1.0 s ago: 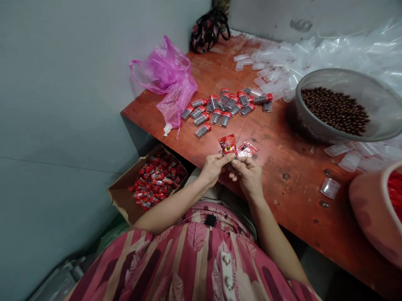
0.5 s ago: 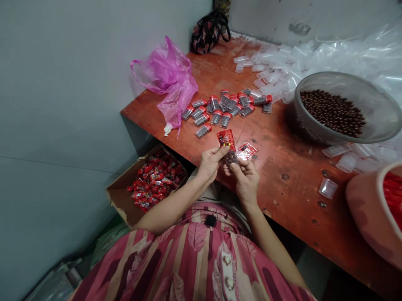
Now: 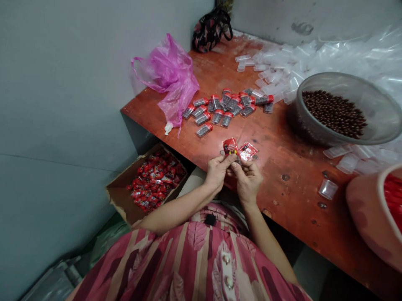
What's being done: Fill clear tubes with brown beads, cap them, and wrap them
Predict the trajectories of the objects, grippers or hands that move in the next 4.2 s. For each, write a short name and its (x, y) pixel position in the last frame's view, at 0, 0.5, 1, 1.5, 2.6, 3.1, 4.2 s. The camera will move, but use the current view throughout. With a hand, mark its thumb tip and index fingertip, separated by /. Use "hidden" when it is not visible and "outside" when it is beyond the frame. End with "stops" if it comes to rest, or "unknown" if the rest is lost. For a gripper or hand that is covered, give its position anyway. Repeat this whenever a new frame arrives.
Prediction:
bead tube in red wrapper: (231, 150) (200, 154) hidden hidden hidden hidden hidden
red printed wrapper sleeve: (248, 151) (248, 151) (248, 151) (254, 150) (222, 132) (229, 136) (243, 143)
red-capped tube of beads: (269, 107) (269, 107) (269, 107) (269, 107) (249, 137) (239, 153) (245, 155)
left hand: (235, 152)/(232, 161) (200, 160)/(208, 160) (244, 156)/(248, 146) (248, 154)/(253, 150) (226, 136)/(225, 142) (232, 136)/(231, 144) (245, 152)/(243, 158)
right hand: (233, 163)/(237, 163) (224, 167)/(230, 161) (260, 158)/(261, 161) (257, 150)/(264, 145) unknown

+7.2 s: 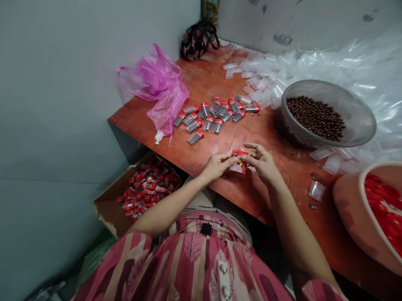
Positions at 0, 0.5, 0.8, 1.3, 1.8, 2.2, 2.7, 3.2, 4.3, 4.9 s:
red printed wrapper sleeve: (239, 161) (221, 153) (209, 143) (210, 140) (216, 142) (222, 141) (221, 145) (225, 150) hidden hidden
red-capped tube of beads: (252, 108) (248, 105) (240, 118) (218, 154) (225, 158) (225, 157) (224, 157) (224, 156) hidden hidden
left hand: (239, 160)/(237, 161) (224, 153)/(221, 162) (212, 141)/(211, 147) (211, 135)/(211, 142) (218, 140)/(217, 144) (228, 147)/(226, 151) (228, 149)/(227, 156) (230, 157)/(229, 163) (239, 161)/(241, 154) (242, 162)/(241, 154)
right hand: (241, 156)/(244, 147) (245, 99)/(254, 104) unknown

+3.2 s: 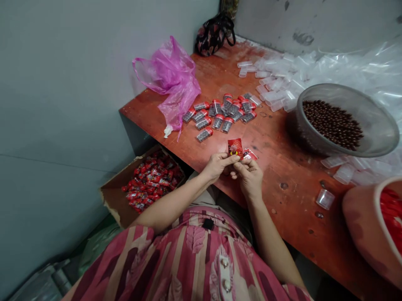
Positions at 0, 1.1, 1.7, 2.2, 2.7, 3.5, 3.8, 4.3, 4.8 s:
red printed wrapper sleeve: (249, 156) (249, 156) (250, 159) (231, 155) (216, 145) (237, 143) (239, 145) (240, 146) (235, 149)
red-capped tube of beads: (249, 116) (249, 116) (249, 116) (246, 117) (244, 131) (241, 160) (240, 158) (241, 156) (235, 157)
left hand: (240, 156)/(237, 162) (247, 161)/(249, 155) (250, 163)/(250, 154) (233, 156)/(229, 162) (217, 142)/(216, 148) (241, 149)/(237, 149) (243, 153)/(241, 155) (244, 155)/(243, 159) (242, 160)/(239, 162)
right hand: (234, 163)/(238, 164) (266, 165)/(264, 168) (254, 156)/(260, 151) (244, 115)/(253, 122) unknown

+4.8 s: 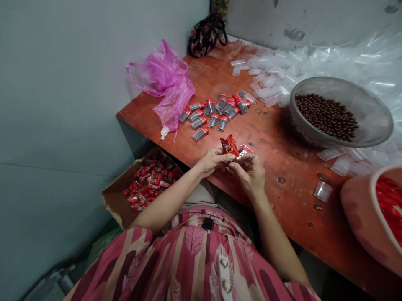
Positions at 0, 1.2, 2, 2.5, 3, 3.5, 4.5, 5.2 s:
red printed wrapper sleeve: (229, 146) (198, 154) hidden hidden hidden hidden hidden hidden
red-capped tube of beads: (231, 154) (203, 159) hidden hidden hidden hidden hidden hidden
red printed wrapper sleeve: (246, 151) (246, 151) (246, 154) (238, 151) (225, 144) (216, 137) (233, 143) (240, 143)
red-capped tube of beads: hidden hidden hidden hidden hidden (244, 112) (240, 159) (243, 159)
left hand: (237, 156)/(235, 159) (200, 163)/(208, 161) (243, 154)/(246, 153) (238, 149)/(234, 159) (227, 142)/(224, 152) (218, 132)/(217, 140) (235, 141)/(235, 147) (250, 154)/(246, 152)
right hand: (231, 164)/(242, 160) (229, 165)/(234, 161) (259, 156)/(261, 156) (240, 143)/(242, 137) (240, 92)/(237, 88) (246, 114)/(247, 112) (243, 166)/(246, 164) (246, 167)/(248, 165)

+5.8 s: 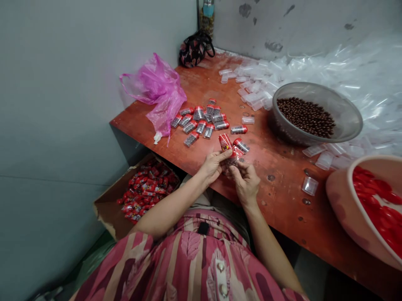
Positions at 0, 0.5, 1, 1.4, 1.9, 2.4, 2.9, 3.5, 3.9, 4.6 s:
red printed wrapper sleeve: (225, 145) (227, 145) (228, 146) (226, 148) (223, 148) (222, 155) hidden hidden hidden hidden
red printed wrapper sleeve: (238, 153) (238, 153) (238, 153) (238, 153) (238, 153) (238, 153) (238, 153) (238, 153) (232, 161) (215, 148)
red-capped tube of beads: (241, 146) (241, 146) (241, 146) (241, 146) (241, 146) (241, 146) (241, 146) (241, 146) (241, 146) (250, 144)
left hand: (233, 150)/(232, 155) (237, 153)/(232, 157) (234, 154)/(232, 161) (231, 155)/(229, 160) (230, 156)/(229, 162) (229, 163)/(228, 165) (186, 166)/(190, 161) (233, 154)/(235, 152) (231, 158)/(230, 156) (215, 142)/(214, 148)
right hand: (232, 168)/(235, 164) (234, 165)/(236, 164) (234, 164)/(236, 164) (231, 165)/(233, 165) (228, 166)/(231, 166) (226, 169)/(231, 167) (238, 161)/(239, 162) (246, 156)/(247, 157) (234, 154)/(238, 149) (243, 147)/(248, 146)

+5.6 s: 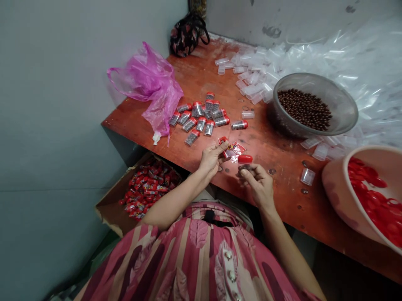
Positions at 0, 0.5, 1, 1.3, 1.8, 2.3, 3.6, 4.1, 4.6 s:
red printed wrapper sleeve: (225, 148) (234, 150) (242, 148) (244, 149) (239, 151) (177, 160) hidden hidden hidden
red-capped tube of beads: (245, 164) (241, 164) (243, 160) (244, 157) (240, 157) (179, 163) hidden hidden hidden
red printed wrapper sleeve: (237, 151) (237, 151) (237, 151) (237, 151) (237, 151) (237, 151) (237, 156) (222, 153) (211, 145)
left hand: (229, 141)/(226, 148) (236, 143)/(233, 150) (248, 154)/(245, 156) (249, 157)/(245, 161) (245, 159)/(243, 161) (182, 166)/(194, 161) (238, 157)/(238, 149) (226, 151)/(220, 159) (211, 143)/(211, 148)
right hand: (242, 169)/(243, 168) (238, 170)/(240, 169) (240, 168)/(242, 167) (242, 166)/(244, 165) (241, 165)/(245, 163) (228, 165)/(231, 160) (242, 152)/(248, 144) unknown

